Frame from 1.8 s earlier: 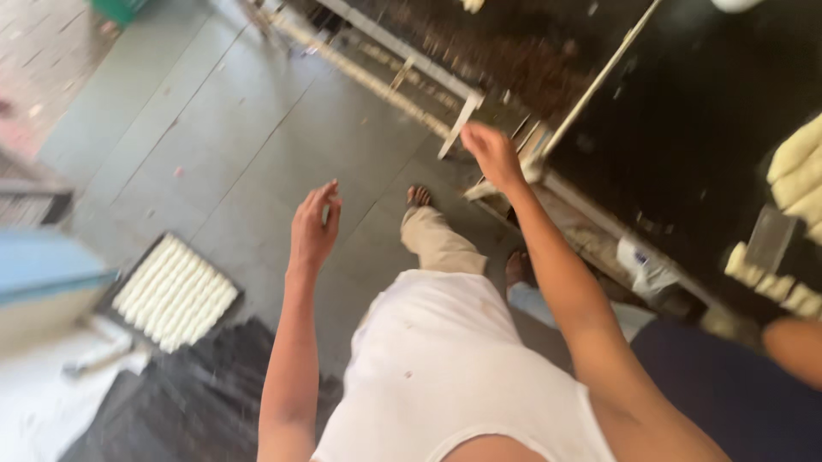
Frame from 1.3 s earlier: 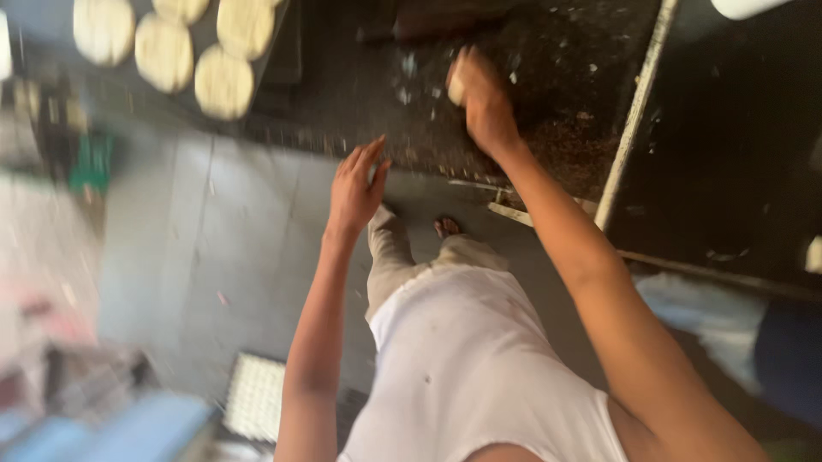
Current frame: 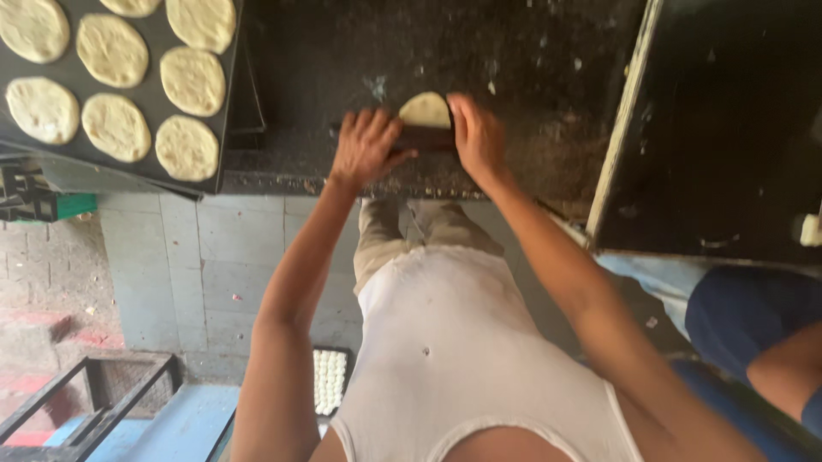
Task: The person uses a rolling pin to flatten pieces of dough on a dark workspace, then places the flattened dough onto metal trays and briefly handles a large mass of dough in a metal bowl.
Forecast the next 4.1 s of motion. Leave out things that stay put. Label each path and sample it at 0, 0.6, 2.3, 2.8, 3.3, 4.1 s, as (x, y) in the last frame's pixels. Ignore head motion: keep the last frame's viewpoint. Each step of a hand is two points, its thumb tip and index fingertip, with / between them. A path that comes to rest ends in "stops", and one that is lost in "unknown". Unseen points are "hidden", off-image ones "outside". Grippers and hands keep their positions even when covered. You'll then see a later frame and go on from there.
dark wooden rolling pin: (414, 136) (368, 137) (343, 108) (364, 38) (351, 47) (410, 51)
piece of dough: (425, 114) (422, 110) outside stops
piece of dough: hidden hidden hidden outside (394, 69) (413, 87)
left hand: (413, 149)/(398, 113) (369, 159)/(347, 132) (337, 139)/(316, 110) (354, 67)/(327, 38) (345, 79)/(320, 45) (396, 65)/(366, 20)
right hand: (455, 99)/(452, 90) (438, 90)/(451, 64) outside (471, 39)/(470, 14) (393, 77)/(387, 49) (451, 30)/(449, 16)

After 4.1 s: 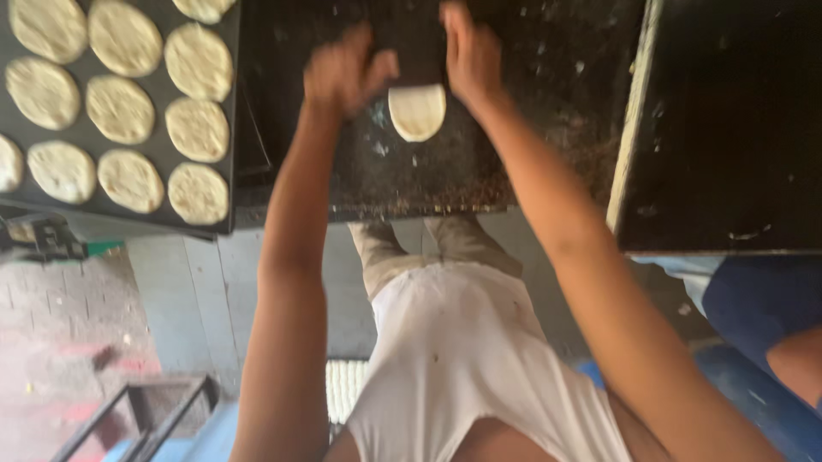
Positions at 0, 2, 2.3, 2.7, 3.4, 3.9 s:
dark wooden rolling pin: (411, 67) (335, 130) (327, 119) (323, 94) (382, 78) (404, 133)
piece of dough: (417, 109) outside stops
piece of dough: hidden hidden hidden (425, 31) (410, 105) (410, 85)
left hand: (398, 81)/(364, 41) (333, 154)/(301, 132) (331, 140)/(295, 126) (329, 123)/(292, 112) (376, 100)/(350, 72) (391, 145)/(375, 111)

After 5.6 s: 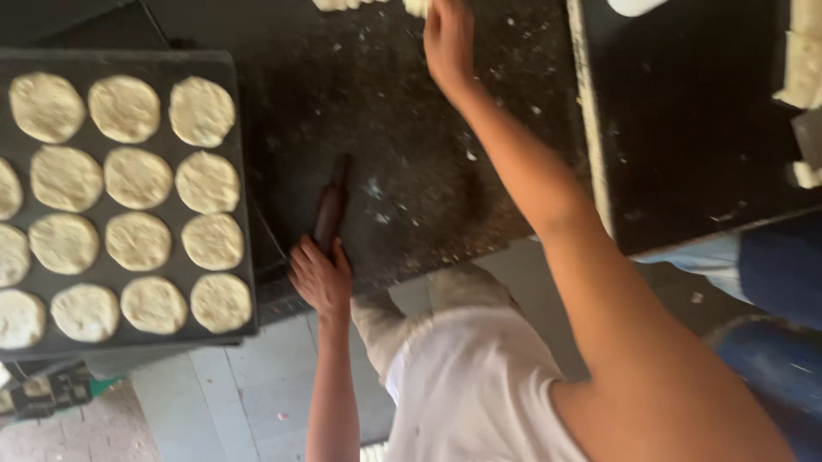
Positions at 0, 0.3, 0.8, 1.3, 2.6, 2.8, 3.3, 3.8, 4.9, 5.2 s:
dark wooden rolling pin: (329, 216) (327, 206) (336, 207) (398, 169) (343, 236) (332, 256) (347, 239) (350, 231) (345, 200) (345, 205)
metal baking tray full of dough rounds: (105, 205) (105, 205) (105, 205) (105, 205) (105, 205) (89, 198) (95, 199) outside outside outside
piece of dough: (416, 6) (427, 158) (402, 189) (407, 180) hidden hidden hidden hidden hidden hidden
left hand: (335, 238)/(303, 236) (334, 232)/(301, 230) (344, 232)/(309, 227) (393, 184)/(365, 164) (338, 262)/(323, 236) (296, 294)/(261, 292) (143, 324)/(149, 318) outside (350, 220)/(327, 196) (347, 218)/(321, 200)
right hand: (427, 5)/outside (431, 188)/(432, 160) (395, 226)/(394, 169) (416, 113)/(413, 107) (141, 149)/(152, 153) (328, 234)/(322, 210) (350, 229)/(346, 210) (353, 219)/(353, 207) (420, 50)/(422, 41) unknown

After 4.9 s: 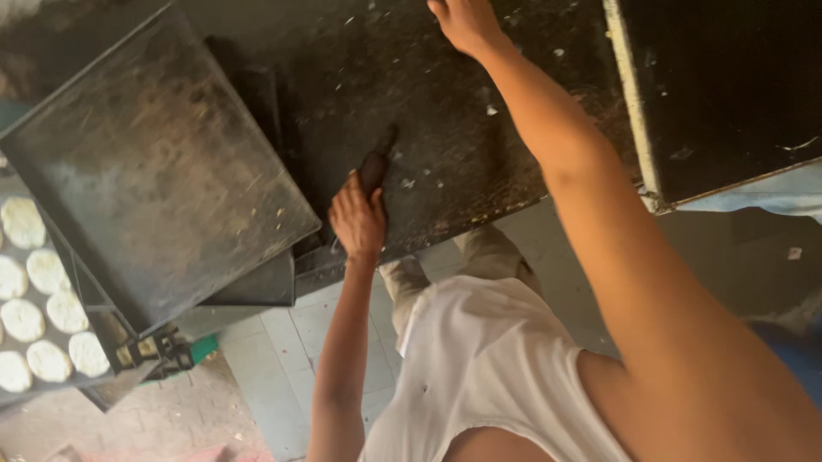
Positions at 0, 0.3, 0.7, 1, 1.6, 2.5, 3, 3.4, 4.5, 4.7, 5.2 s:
dark wooden rolling pin: (371, 173) (372, 178) (367, 163) (368, 177) (369, 142) (360, 185) (354, 216) (379, 221) (364, 178) stops
piece of dough: hidden hidden (442, 113) (436, 120) (424, 136) (423, 154) (270, 215) (281, 215) (282, 206) stops
piece of dough: hidden hidden hidden hidden hidden hidden hidden hidden (440, 69) (431, 125) (419, 135)
left hand: (378, 192)/(354, 171) (375, 190)/(349, 175) (373, 190)/(344, 168) (373, 199)/(347, 174) (379, 162)/(349, 158) (364, 203)/(336, 206) (376, 210)/(351, 207) (380, 215)/(363, 210) (368, 200)/(340, 196) (370, 198)/(339, 194) (371, 193)/(339, 191)

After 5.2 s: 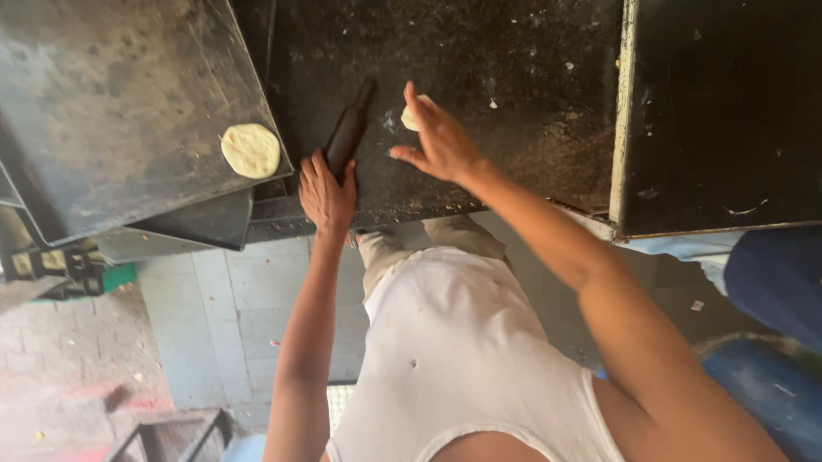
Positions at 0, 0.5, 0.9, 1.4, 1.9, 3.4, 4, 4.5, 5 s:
dark wooden rolling pin: (344, 139) (414, 97) (375, 132) (346, 143) (337, 154) (350, 113) (395, 97) (426, 140) (357, 132)
piece of dough: (415, 114) (422, 112) (421, 109) (379, 137) (230, 93) stops
piece of dough: hidden hidden hidden hidden hidden (414, 57) (423, 118) (425, 100) (423, 119)
left hand: (351, 161)/(318, 150) (411, 104)/(381, 84) (378, 153)/(359, 130) (359, 163)/(330, 147) (362, 165)/(335, 143) (352, 142)/(323, 128) (391, 118)/(363, 98) (416, 153)/(394, 118) (362, 151)/(330, 142)
right hand: (403, 153)/(409, 94) (442, 45)/(442, 39) (445, 92)/(456, 66) (357, 123)/(364, 121) (242, 79)/(243, 87) (421, 63)/(406, 47) (430, 108)/(432, 81) (459, 97)/(460, 83) (398, 115)/(405, 106)

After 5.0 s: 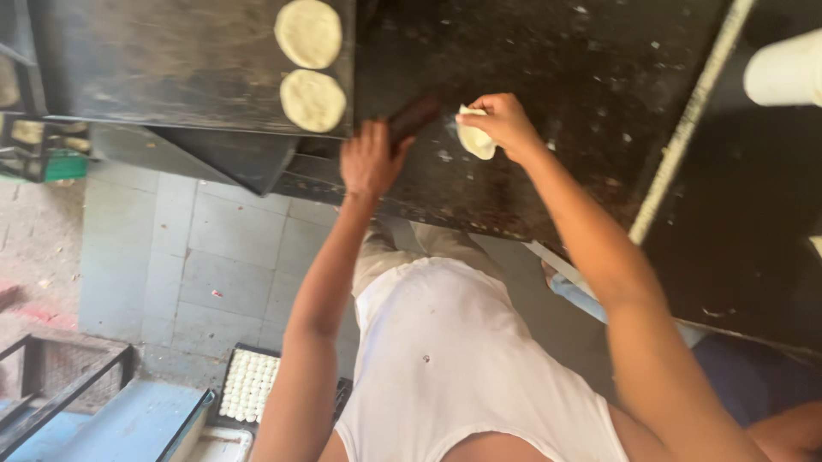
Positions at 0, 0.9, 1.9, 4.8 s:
dark wooden rolling pin: (410, 119) (419, 126) (407, 109) (402, 135)
piece of dough: (475, 132) outside stops
piece of dough: hidden hidden (496, 122) outside
right hand: (455, 119)/(463, 113) outside (498, 138)/(501, 102) outside

